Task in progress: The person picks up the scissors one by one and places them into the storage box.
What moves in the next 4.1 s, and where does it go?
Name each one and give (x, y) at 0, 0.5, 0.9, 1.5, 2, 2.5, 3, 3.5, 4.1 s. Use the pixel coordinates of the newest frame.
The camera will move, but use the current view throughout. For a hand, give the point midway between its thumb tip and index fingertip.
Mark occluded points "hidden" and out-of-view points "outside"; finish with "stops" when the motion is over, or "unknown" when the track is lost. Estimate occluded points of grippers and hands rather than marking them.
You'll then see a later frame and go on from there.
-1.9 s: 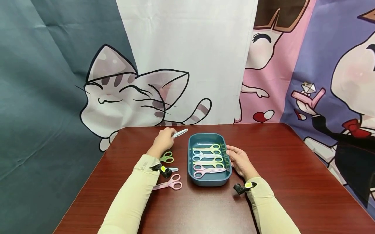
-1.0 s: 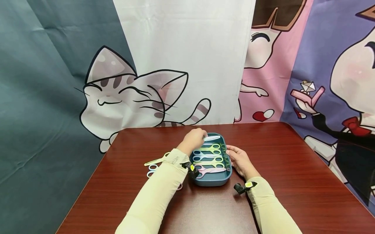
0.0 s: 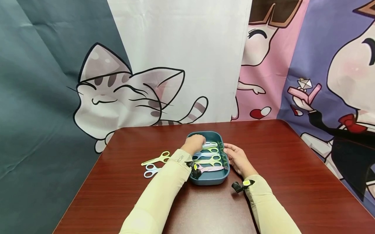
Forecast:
yellow-green scissors: (157, 159) (157, 159) (157, 159) (157, 159) (157, 159) (158, 159) (162, 155) (176, 149) (198, 145)
left hand: (201, 147) (203, 146) (203, 146) (176, 138) (158, 159) (156, 162) (159, 158) (173, 152) (195, 148)

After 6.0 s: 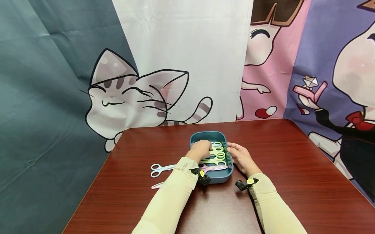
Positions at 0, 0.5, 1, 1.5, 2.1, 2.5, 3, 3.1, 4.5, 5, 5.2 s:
light blue scissors: (164, 168) (164, 168) (164, 168) (164, 168) (168, 167) (168, 166) (169, 159) (173, 156) (211, 156) stops
left hand: (207, 152) (207, 143) (177, 151) (169, 167) (166, 171) (166, 169) (170, 162) (173, 160) (211, 158) stops

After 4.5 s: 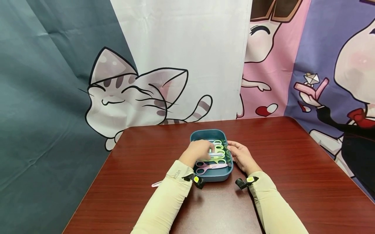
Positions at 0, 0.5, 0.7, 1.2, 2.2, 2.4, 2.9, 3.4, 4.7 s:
pink scissors: (159, 184) (159, 184) (159, 184) (159, 184) (159, 184) (159, 184) (166, 180) (169, 179) (188, 162)
left hand: (211, 156) (212, 158) (212, 159) (212, 158) (178, 168) (172, 178) (163, 183) (165, 181) (182, 165)

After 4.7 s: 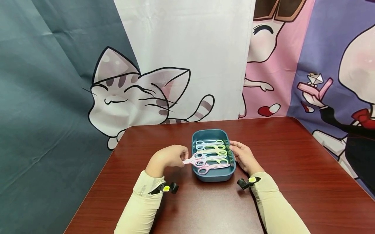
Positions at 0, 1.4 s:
pink scissors: (192, 161) (218, 165)
left hand: (183, 164) (212, 166)

